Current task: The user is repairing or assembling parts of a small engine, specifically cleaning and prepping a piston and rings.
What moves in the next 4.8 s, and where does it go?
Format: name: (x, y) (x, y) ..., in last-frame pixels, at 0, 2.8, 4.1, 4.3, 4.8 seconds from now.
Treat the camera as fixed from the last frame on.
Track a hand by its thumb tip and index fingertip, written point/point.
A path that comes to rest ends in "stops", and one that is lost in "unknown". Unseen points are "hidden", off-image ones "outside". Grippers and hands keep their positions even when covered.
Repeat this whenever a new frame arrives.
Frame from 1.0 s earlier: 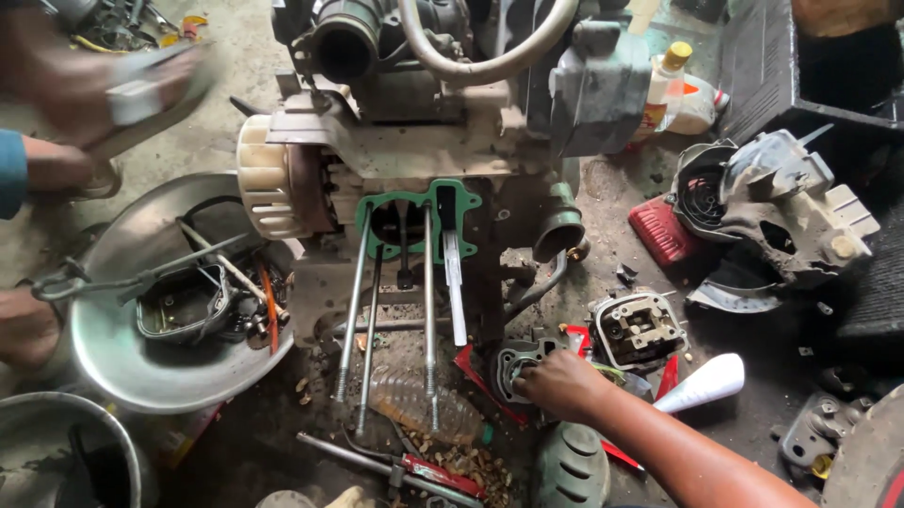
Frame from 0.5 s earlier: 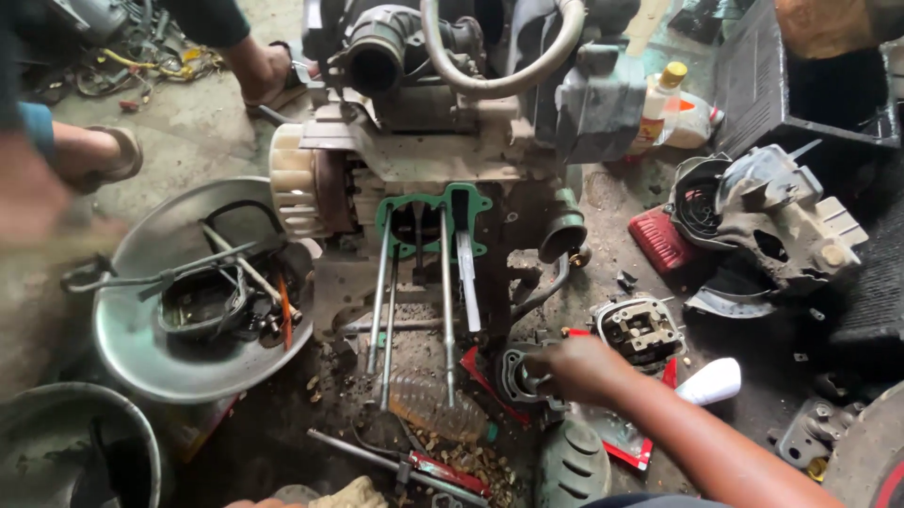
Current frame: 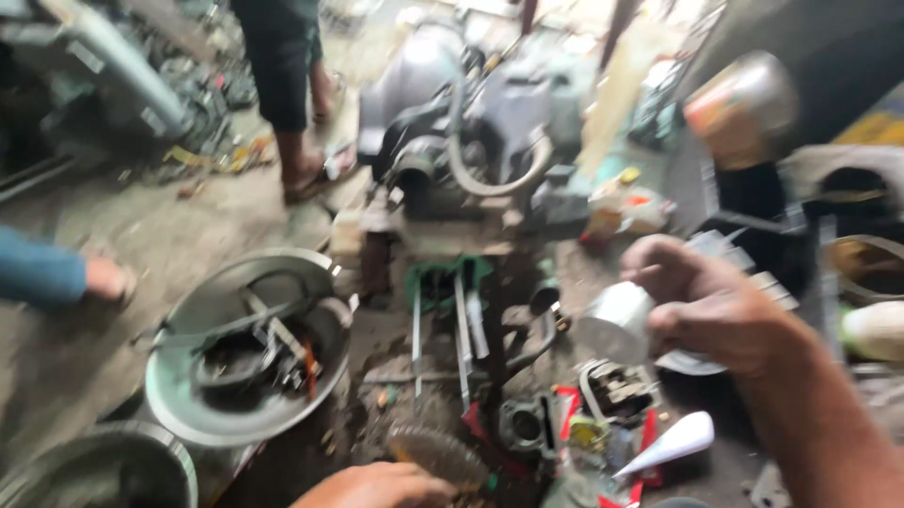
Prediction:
silver piston: (616, 323) (310, 417) (403, 449) (407, 455) (391, 443)
pale yellow rag: hidden outside (487, 428) (419, 438) (469, 437)
right hand: (656, 321)/(632, 281) outside (522, 367)/(510, 355) (470, 433)/(458, 400) (498, 415)/(478, 389)

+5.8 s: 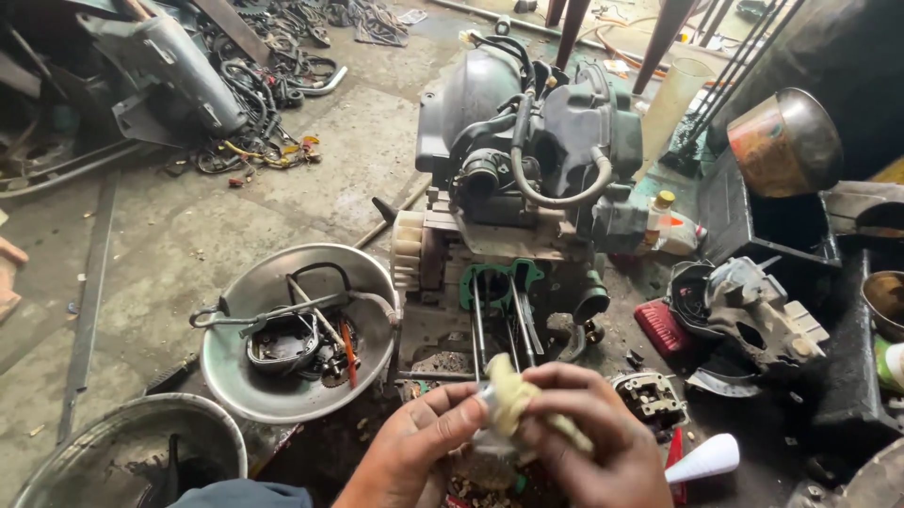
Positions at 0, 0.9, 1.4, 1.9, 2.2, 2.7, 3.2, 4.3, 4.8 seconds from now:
silver piston: (490, 405) (510, 416) (514, 425) (476, 385) (504, 453) (453, 446) (444, 438) hidden hidden
pale yellow rag: (520, 405) (521, 454) (511, 466) (525, 452) (530, 435) (509, 479) (518, 499) (481, 501) (481, 501)
left hand: (471, 408)/(494, 395) (487, 435)/(490, 403) (477, 438)/(482, 413) (458, 410)/(471, 387) (481, 454)/(497, 436) (431, 452)/(458, 424) (438, 441)/(453, 414) unknown
right hand: (527, 439)/(526, 412) (551, 394)/(518, 386) (552, 397)/(508, 391) (552, 397)/(511, 399) (540, 427)/(534, 409) (520, 448)/(505, 445) outside (650, 466)/(675, 451) (677, 457)/(682, 452)

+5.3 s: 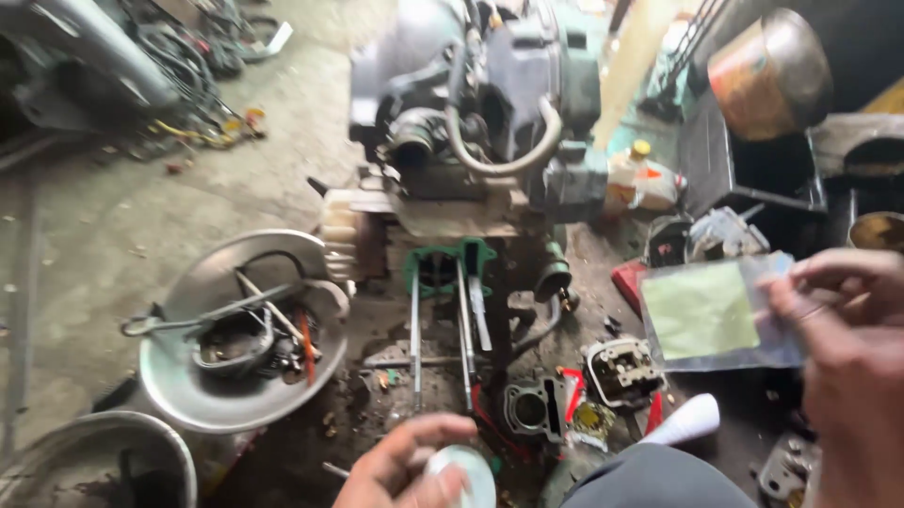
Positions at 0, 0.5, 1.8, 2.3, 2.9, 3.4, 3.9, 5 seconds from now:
silver piston: (459, 477) (333, 359) (302, 320) (318, 296) (343, 333) (366, 368) (362, 366) (343, 349)
clear zip bag with green paper: (718, 313) (348, 283) (346, 352) (351, 325) (334, 352) (412, 412) (441, 408) (389, 347)
left hand: (457, 468)/(461, 420) (355, 382)/(323, 311) (336, 346)/(337, 332) (314, 321)/(316, 313) (313, 351)/(320, 345) (361, 399)/(374, 395) (393, 418)/(376, 413) (376, 389)/(369, 382)
right hand: (768, 286)/(800, 283) (414, 342)/(380, 292) (421, 414)/(413, 310) unknown

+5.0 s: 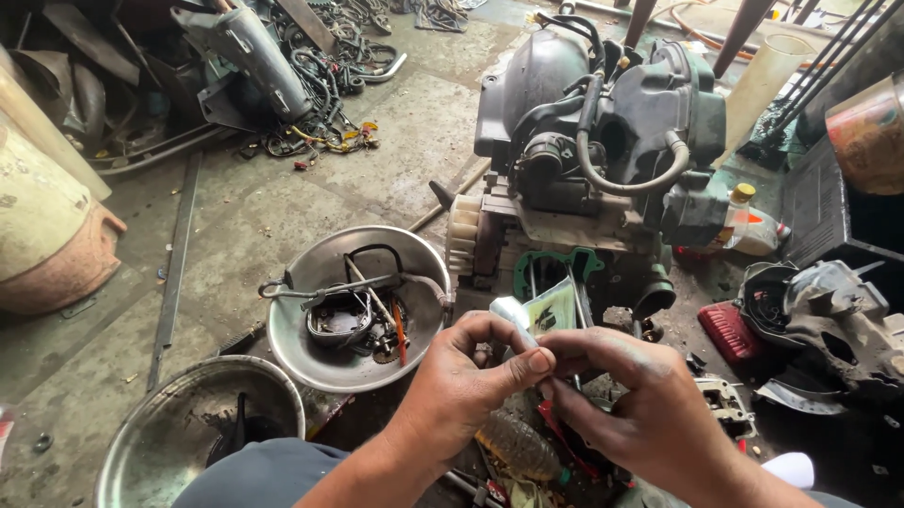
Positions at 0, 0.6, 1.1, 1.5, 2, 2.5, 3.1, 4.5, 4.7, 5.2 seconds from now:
silver piston: (510, 319) (516, 321) (522, 330) (478, 302) (514, 315) (517, 329) (518, 332) (517, 322) (518, 319) (521, 331)
clear zip bag with green paper: (551, 325) (555, 330) (554, 337) (634, 321) (597, 335) (594, 348) (597, 323) (585, 347) (601, 343) (586, 355)
left hand: (542, 358)/(528, 353) (552, 369)/(544, 361) (553, 374)/(536, 383) (509, 325)/(505, 332) (539, 342)/(546, 354) (544, 354)/(543, 369) (542, 369)/(542, 370) (554, 381)/(540, 369) (551, 369)/(538, 361) (564, 382)/(548, 374)
right hand: (551, 391)/(543, 347) (569, 375)/(567, 354) (593, 380)/(570, 359) (722, 333)/(693, 303) (702, 326)/(664, 306) (667, 379)/(627, 364) (631, 355)/(606, 332) (581, 375)/(567, 364) (615, 354)/(599, 344) (581, 385)/(572, 377)

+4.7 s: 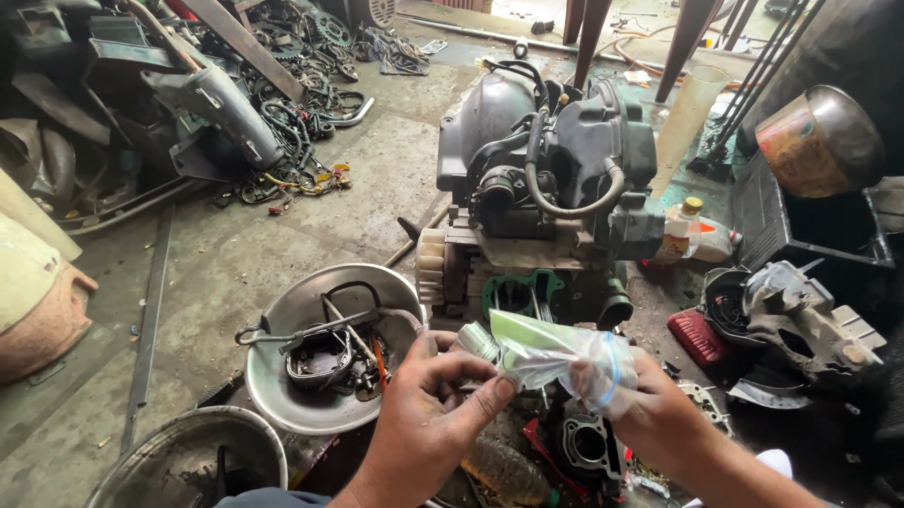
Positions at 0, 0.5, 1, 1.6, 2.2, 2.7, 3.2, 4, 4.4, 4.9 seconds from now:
silver piston: (477, 344) (481, 355) (491, 354) (484, 350) (476, 347) (486, 361) (490, 354) (496, 343) stops
clear zip bag with green paper: (559, 361) (547, 374) (543, 387) (538, 389) (540, 400) (554, 386) (566, 383) (550, 371) (548, 365) (550, 383)
left hand: (509, 390)/(500, 384) (524, 402)/(511, 395) (514, 385)/(516, 398) (514, 394)/(518, 394) (512, 391)/(496, 394) (514, 410)/(502, 404) (527, 414)/(524, 406) (525, 399)/(517, 389) (525, 395)/(516, 385) (511, 373)/(514, 377)
right hand: (575, 370)/(562, 362) (544, 404)/(537, 396) (540, 419)/(545, 404) (549, 413)/(539, 404) (565, 424)/(543, 406) (573, 407)/(550, 386) (591, 396)/(566, 378) (552, 391)/(538, 384) (546, 390)/(536, 376) (544, 409)/(541, 398)

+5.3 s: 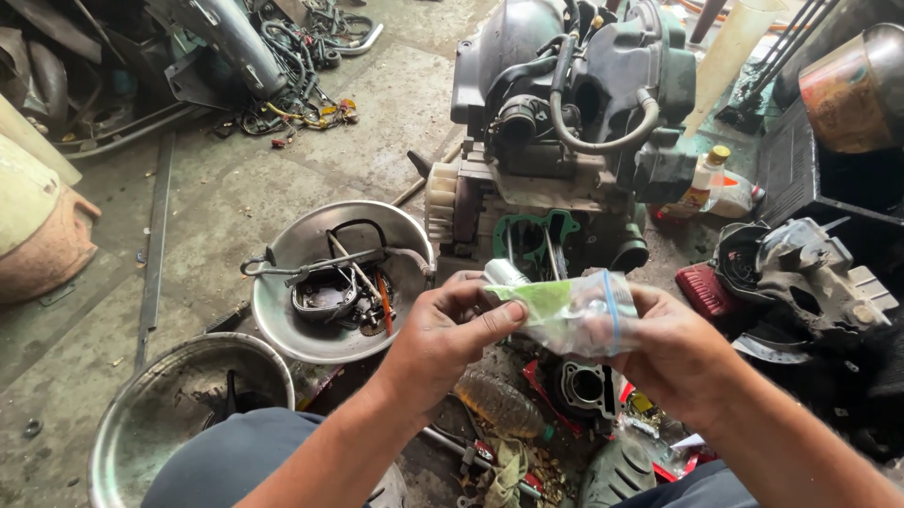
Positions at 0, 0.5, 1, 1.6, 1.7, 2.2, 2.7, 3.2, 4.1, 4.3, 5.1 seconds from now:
silver piston: (504, 277) (490, 277) (518, 299) (554, 324) (554, 317) (541, 309) (534, 325) (550, 347) (541, 334) (542, 337) (536, 349)
clear zip bag with green paper: (565, 312) (549, 281) (694, 316) (636, 409) stops
small wire circlip: hidden hidden hidden hidden (598, 318) (580, 316) (567, 323) (570, 328) (567, 334) (562, 338) (576, 351)
left hand: (513, 311)/(521, 312) (510, 295)/(511, 300) (535, 327)/(535, 316) (532, 330)/(535, 278) (526, 318)/(535, 275) (531, 304)/(547, 269) (512, 294)/(541, 282) (572, 387)/(558, 276) (531, 319)/(554, 302) (542, 333)/(562, 313) (577, 364)/(574, 341)
right hand: (595, 320)/(567, 301) (625, 286)/(602, 267) (733, 284)/(724, 274) (656, 329)/(648, 326) (645, 314)/(629, 313) (617, 310)/(601, 305) (588, 331)/(579, 319) (592, 338)/(582, 326) (590, 358)/(581, 331) (578, 377)/(563, 350) (604, 377)/(590, 354)

